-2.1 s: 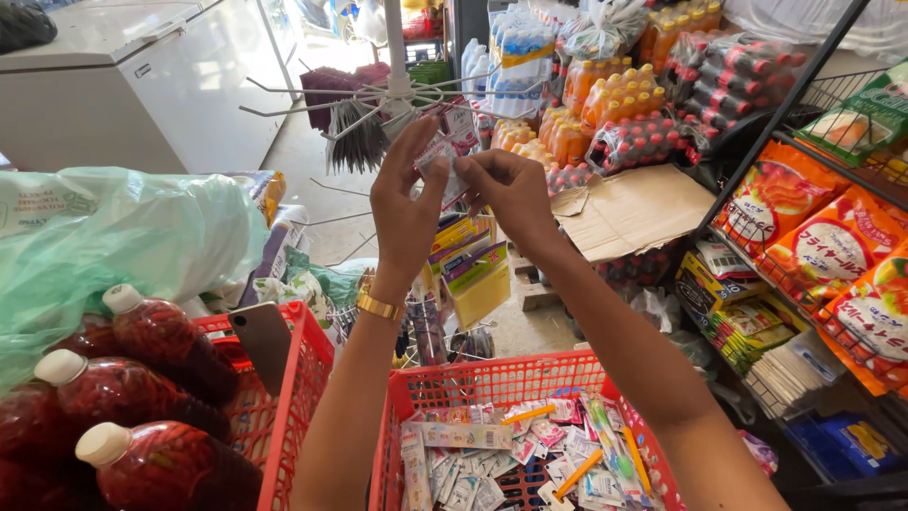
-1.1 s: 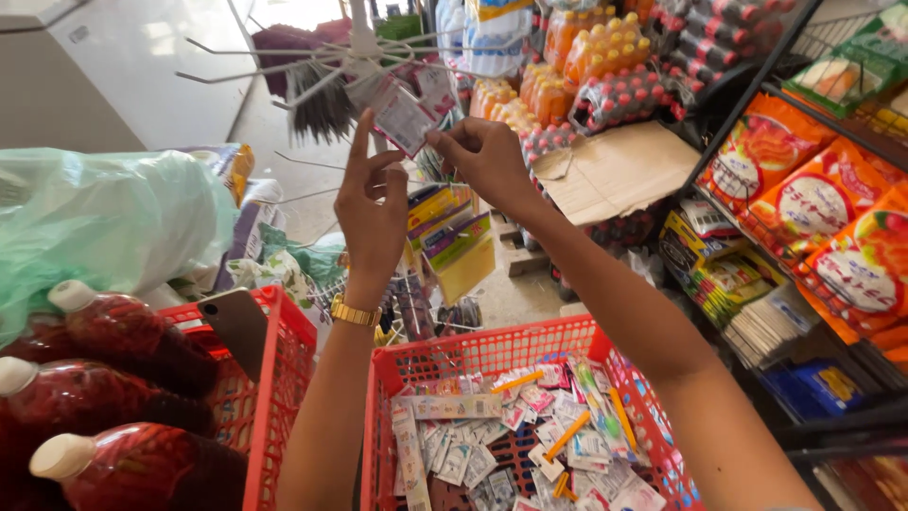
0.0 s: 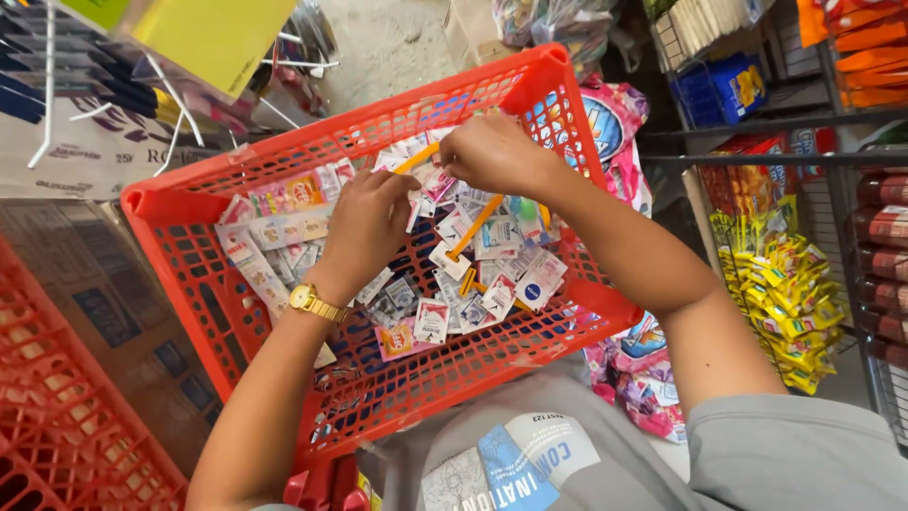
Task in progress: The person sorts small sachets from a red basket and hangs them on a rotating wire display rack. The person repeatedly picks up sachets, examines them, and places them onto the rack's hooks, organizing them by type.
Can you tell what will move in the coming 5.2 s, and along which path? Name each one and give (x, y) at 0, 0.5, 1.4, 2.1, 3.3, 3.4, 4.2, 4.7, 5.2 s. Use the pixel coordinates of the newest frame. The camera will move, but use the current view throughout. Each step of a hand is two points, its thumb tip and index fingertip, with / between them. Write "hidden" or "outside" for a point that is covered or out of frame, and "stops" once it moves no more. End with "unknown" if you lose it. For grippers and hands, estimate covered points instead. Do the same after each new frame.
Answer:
pink and white Dove sachet: hidden hidden (410, 180) (409, 194) (406, 188) (406, 184) (408, 186) (400, 159) (396, 150)
left hand: (404, 198)/(415, 187) (392, 214)/(401, 197) (392, 184)/(391, 178) (396, 191)/(397, 185) (406, 204)/(395, 199) (410, 203)/(398, 197) (401, 191)/(389, 190) (391, 169)/(386, 165) (391, 168)/(385, 178)
right hand: (447, 172)/(446, 167) (429, 196)/(453, 166) (416, 203)/(440, 156) (413, 191)/(418, 181) (417, 203)/(421, 194) (420, 202)/(426, 192) (417, 193)/(415, 184) (411, 169)/(415, 159) (410, 163)/(425, 160)

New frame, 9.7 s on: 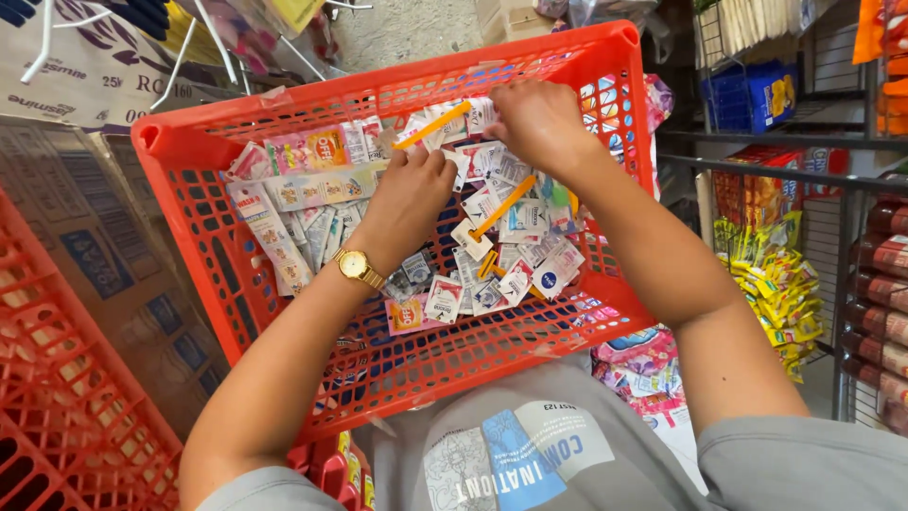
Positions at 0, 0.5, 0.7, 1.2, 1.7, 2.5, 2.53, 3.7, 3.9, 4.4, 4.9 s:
pink and white Dove sachet: hidden hidden hidden (435, 162) (416, 159) (446, 185) (448, 185) (450, 198) (451, 192) (444, 156) (437, 129)
left hand: (431, 195)/(442, 178) (427, 189)/(440, 175) (437, 172)/(445, 142) (462, 182)/(420, 114) (439, 150)/(417, 144) (436, 162)/(429, 160) (436, 162)/(429, 161) (440, 180)/(440, 174) (443, 175)/(438, 172) (428, 133)/(432, 135) (415, 111)/(420, 112)
right hand: (489, 133)/(501, 112) (479, 137)/(489, 119) (475, 140)/(484, 130) (442, 148)/(453, 151) (436, 159)/(434, 138) (446, 164)/(445, 161) (446, 165)/(446, 163) (461, 180)/(468, 173) (456, 177)/(465, 169) (452, 151)/(464, 155) (455, 131)/(453, 126)

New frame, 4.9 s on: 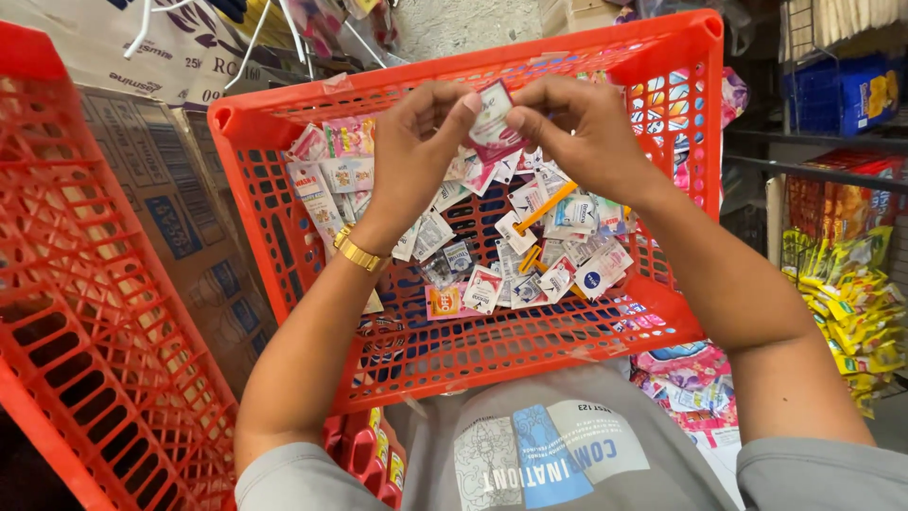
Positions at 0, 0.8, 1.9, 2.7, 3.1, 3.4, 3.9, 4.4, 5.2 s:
pink and white Dove sachet: (492, 121) (489, 117) (490, 157) (483, 162) (494, 169) (491, 160) (494, 146) (496, 164) (500, 165)
left hand: (473, 102)/(477, 104) (478, 116)/(471, 124) (482, 132)/(481, 136) (480, 132)/(474, 138) (490, 141)/(483, 147) (485, 136)/(481, 136) (480, 126)/(478, 131) (489, 139)/(486, 138) (493, 144)/(493, 137)
right hand: (510, 124)/(508, 119) (501, 129)/(513, 134) (494, 128)/(499, 137) (491, 130)/(497, 141) (495, 138)/(508, 147) (494, 132)/(507, 149) (505, 128)/(513, 140) (502, 143)/(510, 135) (516, 142)/(517, 133)

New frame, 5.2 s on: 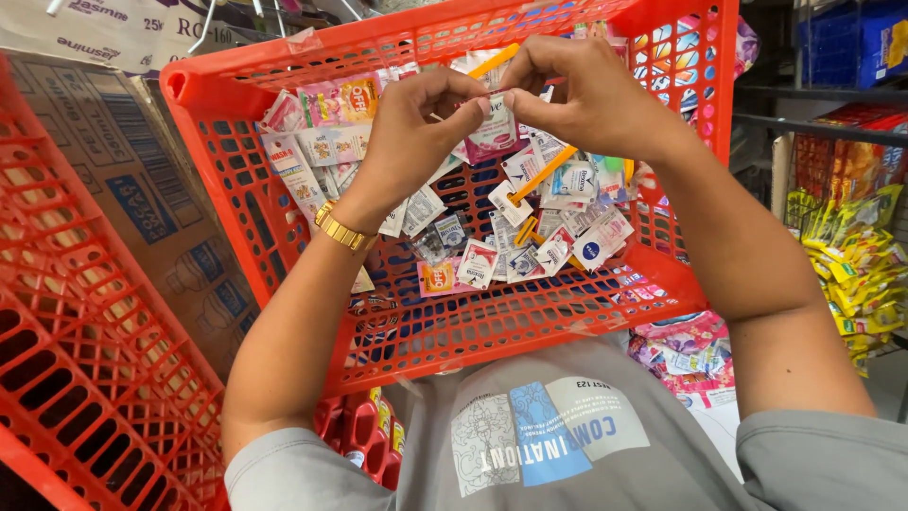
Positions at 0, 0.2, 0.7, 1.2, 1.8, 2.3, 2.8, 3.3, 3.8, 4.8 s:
pink and white Dove sachet: (491, 128) (489, 126) (489, 127) (501, 104) (485, 108) (480, 115) (468, 102) (477, 89) (470, 81) outside
left hand: (483, 103)/(483, 97) (482, 106)/(478, 102) (477, 115)/(471, 106) (466, 107)/(461, 105) (465, 109)/(446, 110) (449, 109)/(448, 103) (452, 76)/(451, 78) (459, 70)/(454, 73) (461, 76)/(446, 77) outside
right hand: (508, 101)/(510, 91) (506, 105)/(507, 95) (505, 112)/(505, 103) (495, 104)/(499, 88) (491, 112)/(498, 101) (486, 104)/(498, 102) (481, 114)/(491, 114) (478, 93)/(483, 90) (478, 91)/(484, 89) outside

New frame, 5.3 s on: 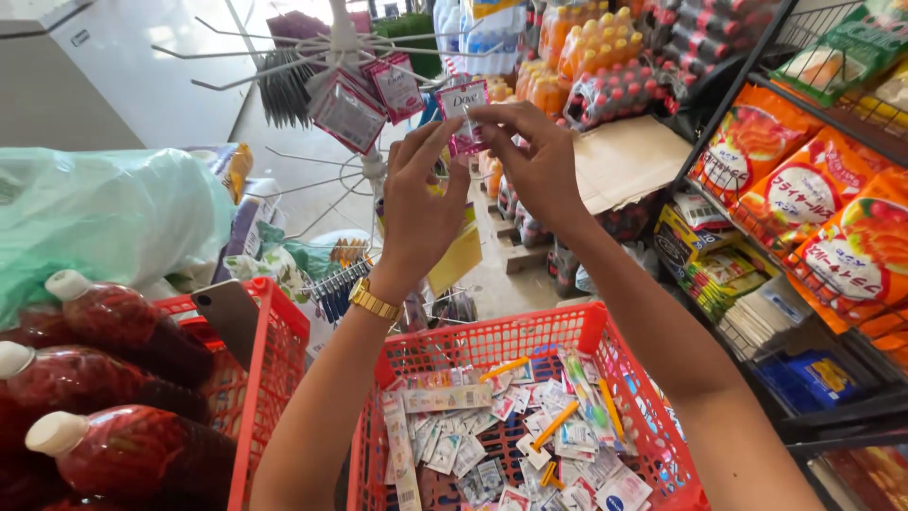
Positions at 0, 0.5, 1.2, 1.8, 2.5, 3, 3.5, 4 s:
pink and white Dove sachet: (464, 114) (449, 97) (401, 97) hidden hidden hidden hidden hidden
left hand: (461, 163)/(459, 117) (450, 146)/(441, 95) (429, 164)/(397, 121) (497, 355)/(504, 349) (529, 457)/(529, 446) (530, 446)/(527, 443) (500, 408)/(503, 410) (505, 415)/(504, 408)
right hand: (485, 133)/(474, 114) (472, 110)/(462, 92) (423, 140)/(412, 91) (513, 366)/(511, 358) (560, 439)/(547, 439) (548, 450)/(537, 441) (522, 415)/(522, 409) (513, 403)/(514, 399)

